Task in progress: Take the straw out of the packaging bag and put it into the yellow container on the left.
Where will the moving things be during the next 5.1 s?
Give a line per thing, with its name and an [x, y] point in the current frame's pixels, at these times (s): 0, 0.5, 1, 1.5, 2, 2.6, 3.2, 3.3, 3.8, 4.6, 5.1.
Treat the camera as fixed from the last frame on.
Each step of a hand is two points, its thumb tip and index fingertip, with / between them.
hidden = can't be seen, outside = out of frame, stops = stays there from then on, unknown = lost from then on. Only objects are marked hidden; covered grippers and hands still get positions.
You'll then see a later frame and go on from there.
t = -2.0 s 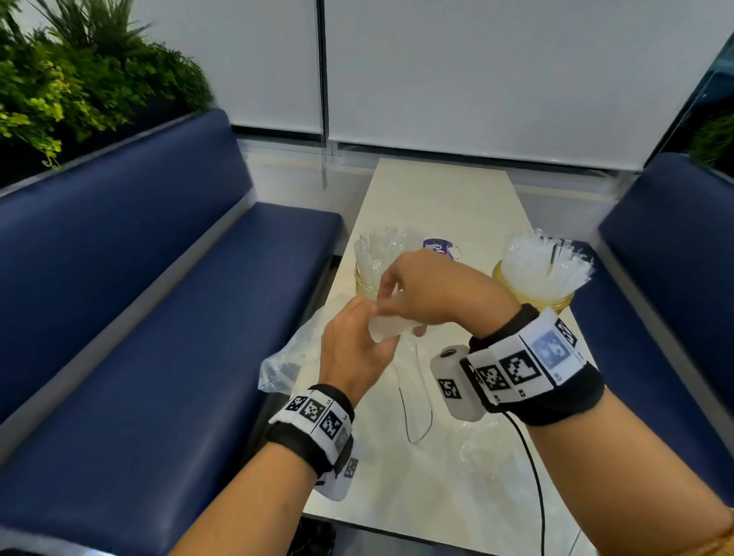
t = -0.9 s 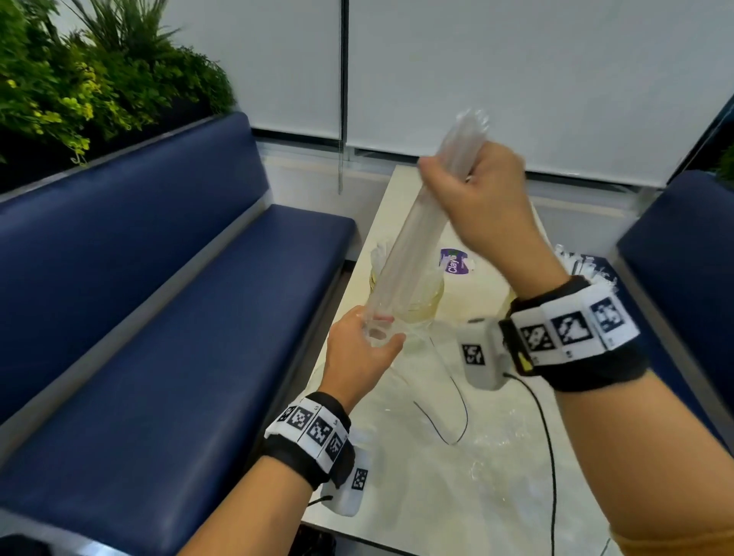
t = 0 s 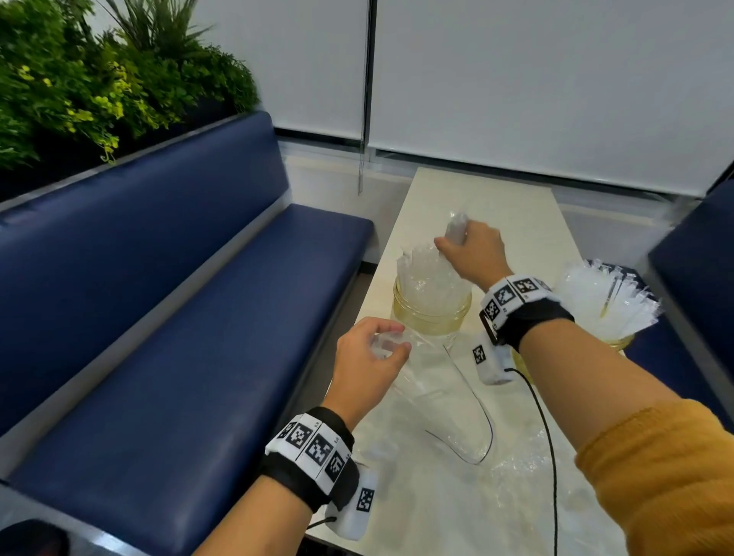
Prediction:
bundle of clear wrapped straws: hidden hidden hidden hidden hidden hidden [458, 365] [458, 357] [425, 316] [466, 251] [469, 185]
clear plastic zip bag: [419, 407] [429, 400] [438, 399] [433, 411] [436, 425] [437, 440] [446, 441] [453, 438] [436, 428] [431, 433] [417, 438]
left hand: [407, 339]/[401, 327] [410, 332]/[415, 318] [417, 335]/[433, 317] [424, 371]/[457, 328] [426, 389]/[464, 349] [437, 411]/[475, 369] [467, 382]/[446, 361] [459, 375]/[442, 361] [456, 357]/[438, 348] [440, 375]/[420, 350] [454, 410]/[460, 372]
right hand: [440, 236]/[455, 250] [439, 241]/[438, 236] [443, 264]/[446, 246] [431, 420]/[430, 378] [449, 449]/[436, 395] [461, 450]/[450, 419] [474, 389]/[462, 338] [439, 335]/[454, 298] [414, 281]/[450, 235] [450, 216]/[471, 184] [456, 154]/[482, 137]

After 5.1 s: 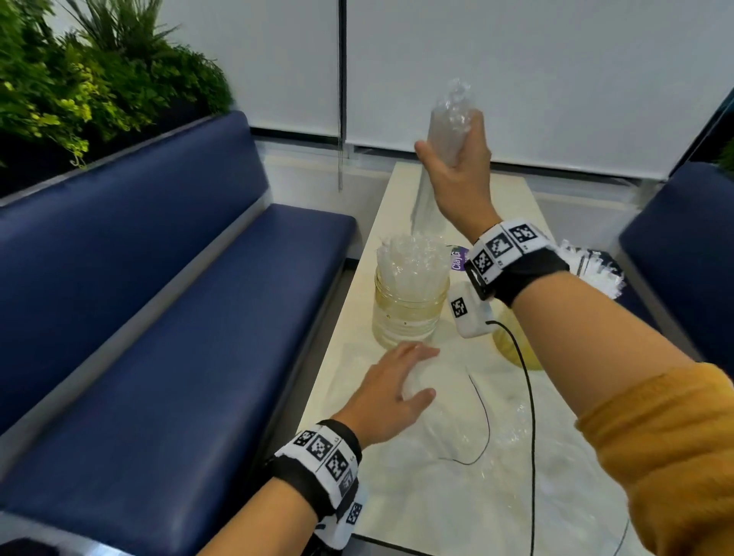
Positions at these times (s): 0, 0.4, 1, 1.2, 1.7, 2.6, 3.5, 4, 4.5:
bundle of clear wrapped straws: [438, 172] [451, 164] [456, 202] [463, 193] [434, 218] [415, 255] hidden hidden hidden
left hand: [435, 388]/[439, 353] [388, 254]/[397, 250] [405, 272]/[404, 274] [410, 275]/[409, 282] [408, 276]/[404, 284] [432, 205]/[420, 223] [402, 237]/[403, 228] [406, 258]/[406, 238] [352, 339]/[359, 332]
right hand: [424, 143]/[448, 125] [440, 134]/[470, 115] [461, 164]/[488, 159] [472, 154]/[493, 150] [425, 176]/[453, 157] [402, 240]/[413, 231] [419, 241]/[424, 226] [412, 252]/[416, 232] [448, 356]/[437, 340]

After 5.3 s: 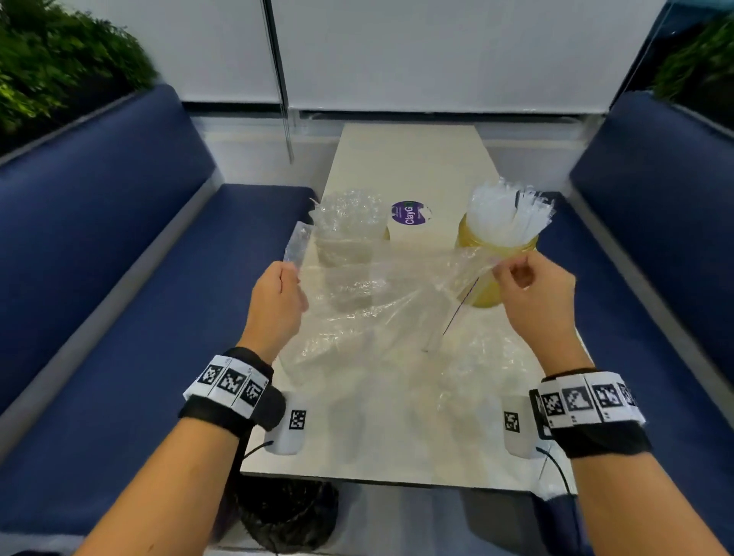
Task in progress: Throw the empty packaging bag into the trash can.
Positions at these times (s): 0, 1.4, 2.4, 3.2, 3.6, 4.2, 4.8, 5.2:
clear plastic zip bag: [384, 300] [533, 388] [547, 410] [502, 336] [463, 320] [453, 350] [456, 334] [437, 333]
clear plastic zip bag: [487, 378] [568, 413] [556, 431] [505, 340] [468, 326] [461, 358] [459, 347] [446, 339]
left hand: [288, 269]/[294, 289] [466, 326]/[464, 332] [486, 342]/[472, 347] [450, 288]/[451, 272] [400, 297]/[404, 262] [331, 285]/[358, 273] [443, 327]/[431, 306] [387, 319]/[382, 315]
right hand: [496, 258]/[495, 276] [625, 406]/[626, 427] [625, 346]/[549, 342] [553, 361]/[526, 339] [529, 334]/[518, 334] [565, 359]/[548, 368] [455, 335]/[455, 285] [481, 335]/[478, 331]

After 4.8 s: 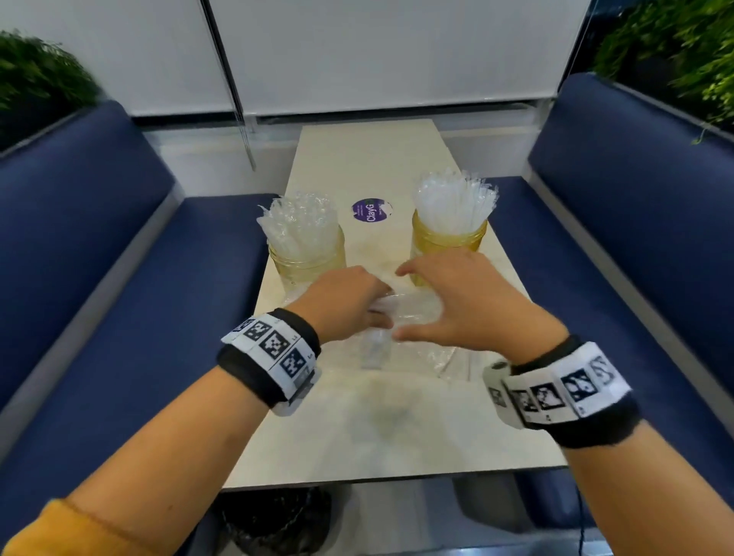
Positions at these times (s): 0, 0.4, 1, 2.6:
left hand: [394, 320]/[383, 301] [340, 318]/[335, 316] unknown
right hand: [400, 328]/[400, 278] [434, 324]/[431, 321] unknown

